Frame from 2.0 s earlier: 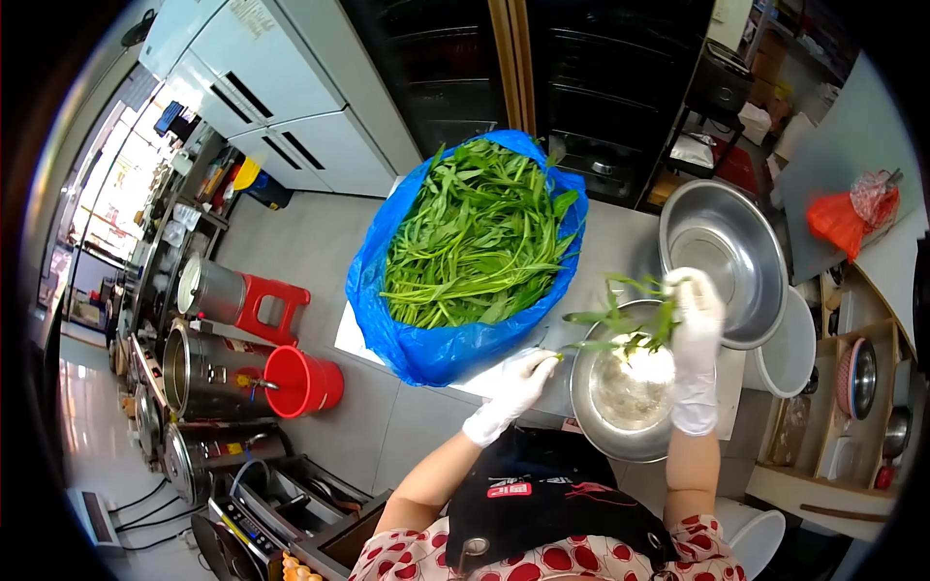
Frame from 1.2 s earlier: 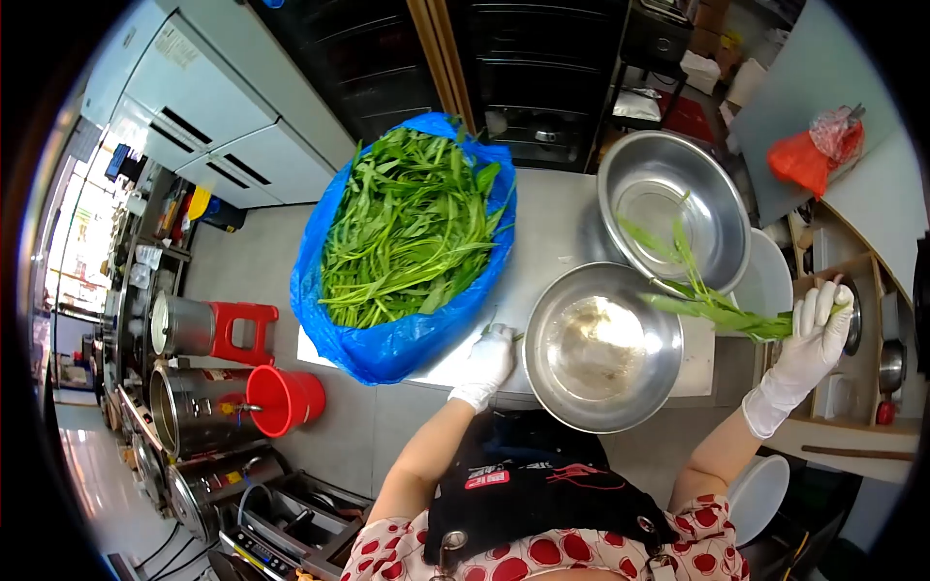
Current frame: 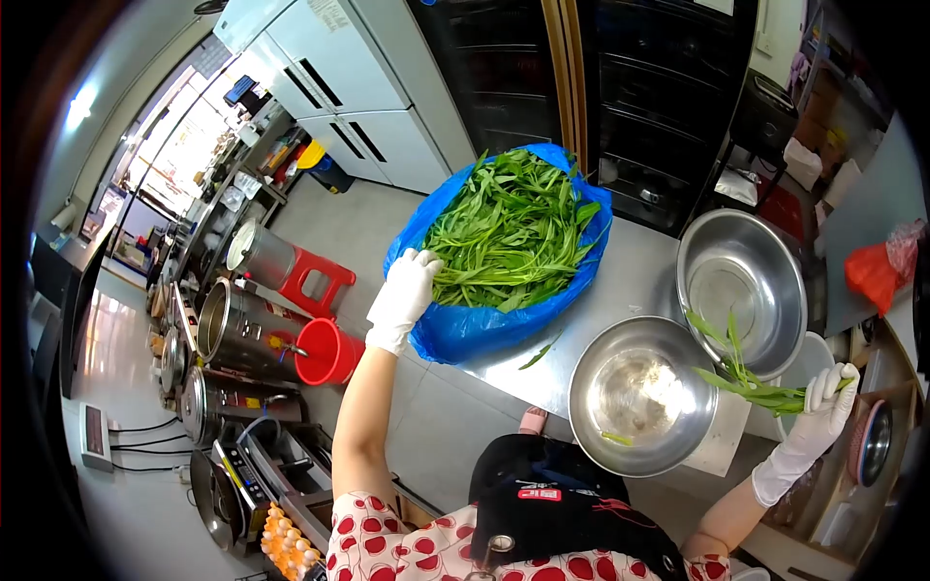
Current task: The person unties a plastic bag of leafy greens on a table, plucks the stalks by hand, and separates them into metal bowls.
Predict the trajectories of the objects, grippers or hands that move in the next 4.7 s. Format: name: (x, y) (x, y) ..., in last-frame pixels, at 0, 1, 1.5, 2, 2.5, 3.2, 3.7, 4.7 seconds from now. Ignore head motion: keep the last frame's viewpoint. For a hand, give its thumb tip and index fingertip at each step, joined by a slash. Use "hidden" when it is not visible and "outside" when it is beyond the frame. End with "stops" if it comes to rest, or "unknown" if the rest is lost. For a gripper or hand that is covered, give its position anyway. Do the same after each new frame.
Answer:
bunch of leafy green stalks: (759, 389) (673, 319) (646, 318) (670, 331) (755, 345) (710, 349) (680, 358) (630, 319)
leafy green stalk: (501, 276) (520, 271) (620, 323) hidden hidden hidden hidden hidden
leafy green stalk: hidden hidden hidden hidden hidden (486, 273) (476, 254) (599, 332)
left hand: (430, 274)/(439, 265) (456, 289)/(458, 282) (515, 320)/(517, 313) (582, 355)/(589, 354) (538, 347)/(541, 335) (416, 269)/(419, 265) (401, 262)/(410, 266) (480, 335)/(480, 329)
right hand: (850, 383)/(842, 371) (591, 307)/(592, 297) (536, 330)/(535, 313) (689, 285)/(680, 280) (802, 319)/(795, 311) (740, 306)/(731, 295) (677, 306)/(669, 292) (500, 344)/(494, 315)

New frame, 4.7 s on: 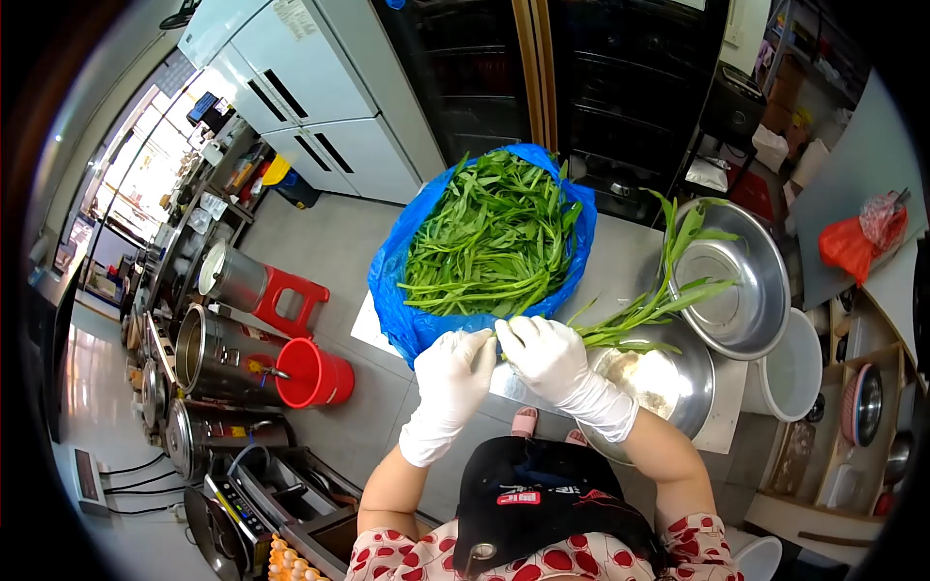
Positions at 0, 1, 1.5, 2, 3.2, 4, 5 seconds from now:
bunch of leafy green stalks: (639, 312) (707, 280) (749, 350) (718, 340) (656, 338) (659, 304) (767, 298)
leafy green stalk: hidden (499, 300) (520, 297) (510, 284) (550, 269) (601, 308) hidden
left hand: (489, 342)/(489, 337) (611, 410)/(618, 396) (453, 301)/(453, 302) (442, 291)/(439, 283) (519, 346)/(532, 329) (520, 382)/(536, 348) (539, 348)/(540, 330)
right hand: (511, 350)/(503, 320) (760, 245)/(755, 235) (812, 295)/(803, 283) (754, 275)/(744, 266) (534, 358)/(530, 340) (568, 358)/(551, 339) (806, 291)/(800, 285)

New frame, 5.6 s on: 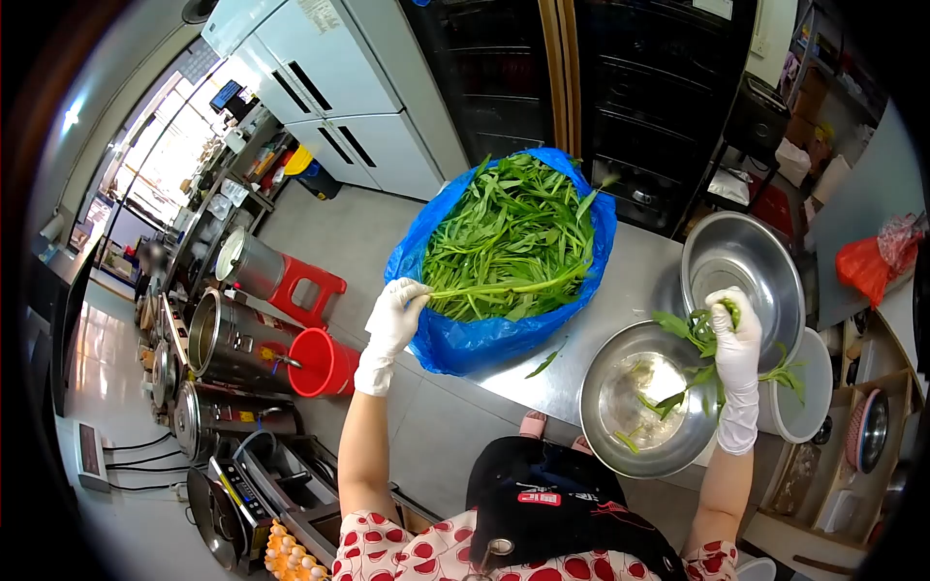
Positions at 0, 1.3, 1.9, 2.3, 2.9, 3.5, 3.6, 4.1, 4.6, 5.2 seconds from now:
bunch of leafy green stalks: (703, 341) (696, 326) (683, 329) (695, 324) (709, 324) (701, 318) (702, 317) (697, 344) (665, 353) (629, 397)
leafy green stalk: hidden (517, 287) (530, 296) (532, 263) (550, 257) (550, 305) (554, 310) (570, 286) (588, 267) hidden
long thick green stalk: (509, 288) (510, 285) (522, 293) (519, 260) (535, 252) (545, 302) (550, 307) (563, 282) (574, 274) (539, 261)
left hand: (426, 298)/(428, 293) (456, 301)/(444, 278) (515, 306)/(523, 298) (529, 346)/(532, 343) (556, 343)/(555, 339) (486, 328)/(488, 330) (494, 340)/(497, 341) (516, 344)/(519, 345) (550, 348)/(554, 347) (519, 340)/(527, 340)
right hand: (710, 305)/(711, 305) (586, 297)/(582, 284) (565, 298)/(569, 298) (591, 278)/(592, 276) (608, 282)/(608, 277) (610, 294)/(608, 285) (611, 293)/(611, 284) (604, 320)/(594, 291) (563, 366)/(557, 338) (577, 355)/(578, 353)

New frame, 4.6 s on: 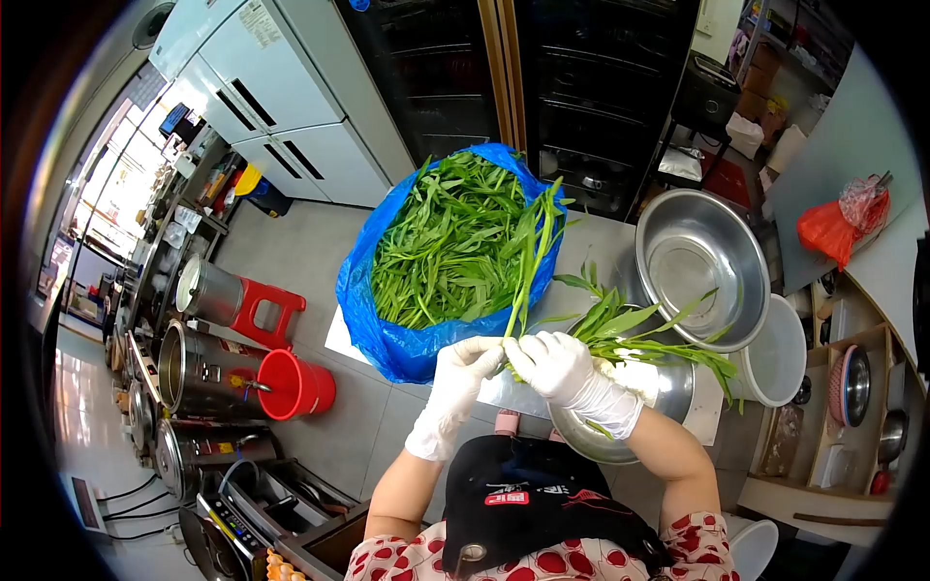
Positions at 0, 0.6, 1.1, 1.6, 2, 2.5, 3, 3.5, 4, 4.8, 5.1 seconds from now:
bunch of leafy green stalks: (625, 340) (593, 388) (625, 364) (666, 300) (799, 290) (715, 294) (694, 301) (699, 295) (703, 298) (722, 296) (725, 294)
long thick green stalk: (523, 269) (487, 259) (444, 225) stops
left hand: (504, 348)/(509, 346) (474, 342)/(483, 341) (401, 327)/(391, 311) (651, 325)/(658, 304) (633, 310)/(640, 296) (612, 316)/(619, 311) (609, 326)/(615, 322) (605, 320)/(610, 317) (634, 298)/(640, 291) (677, 281)/(678, 275) (652, 272)/(654, 268)
right hand: (520, 365)/(511, 337) (534, 351)/(535, 349) (623, 281)/(620, 286) (695, 239)/(693, 243) (756, 225)/(758, 218) (655, 289)/(652, 268) (697, 305)/(691, 303) (696, 305)/(691, 304) (718, 308)/(712, 302) (736, 294)/(735, 283) (755, 292)/(753, 291)

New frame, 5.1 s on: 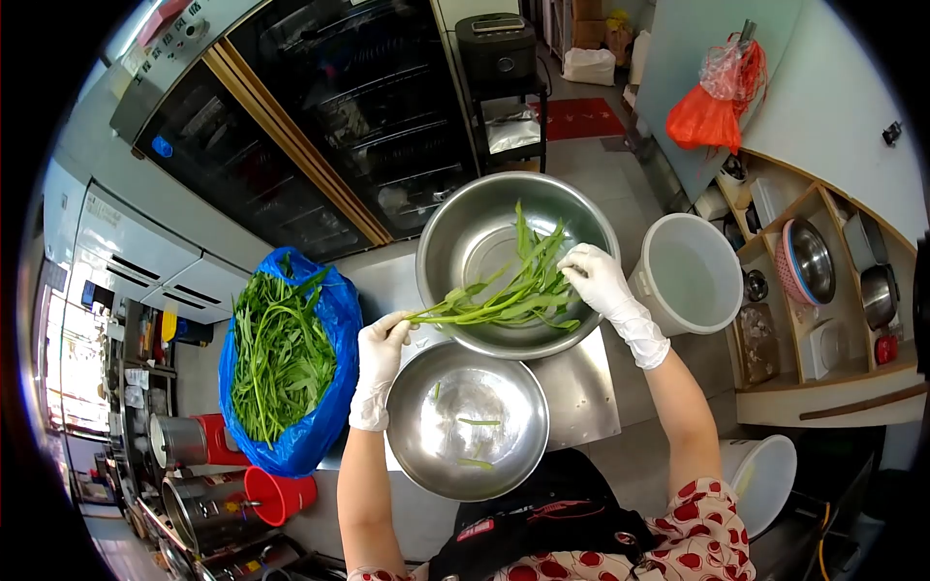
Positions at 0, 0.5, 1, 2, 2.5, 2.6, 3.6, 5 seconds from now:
bunch of leafy green stalks: (516, 298) (498, 315) (494, 317) (481, 304) (510, 285) (514, 281) (506, 270) (509, 297)
left hand: (408, 323)/(413, 314) (394, 334)/(398, 324) (396, 323)/(398, 313) (435, 311)/(438, 303) (465, 292)/(464, 283) (462, 279)/(454, 264) (444, 303)/(437, 289) (398, 314)/(403, 308)
right hand: (564, 271)/(563, 270) (538, 308)/(525, 301) (521, 336)/(520, 327) (488, 305)/(489, 301) (482, 266)/(484, 266) (469, 271)/(473, 261) (523, 286)/(521, 287) (544, 263)/(543, 260)

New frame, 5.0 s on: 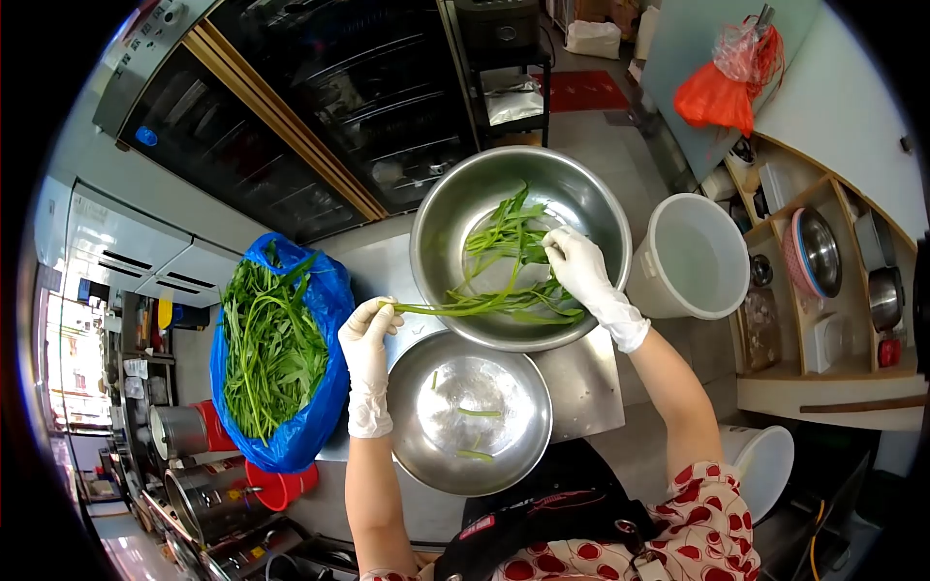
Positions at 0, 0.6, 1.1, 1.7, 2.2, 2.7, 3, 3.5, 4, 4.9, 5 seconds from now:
bunch of leafy green stalks: (511, 288) (486, 301) (487, 296) (493, 289) (488, 291) (503, 285) (493, 292) (500, 292) (510, 249) stops
left hand: (390, 308)/(395, 301) (386, 312)/(390, 304) (378, 310)/(385, 300) (381, 306)/(390, 299) (384, 307)/(394, 298) (388, 308)/(394, 303) (418, 307)/(421, 300) (423, 314)/(425, 305) (437, 286)/(428, 272) (450, 301)/(443, 290) (453, 299)/(448, 290)
right hand: (550, 249)/(550, 245) (496, 317)/(492, 314) (509, 301)/(509, 284) (514, 297)/(515, 280) (518, 288)/(515, 277) (558, 247)/(550, 248) (483, 312)/(475, 302) (519, 270)/(512, 269) (479, 245)/(476, 238) (480, 290)/(476, 286) (479, 291)/(475, 287)

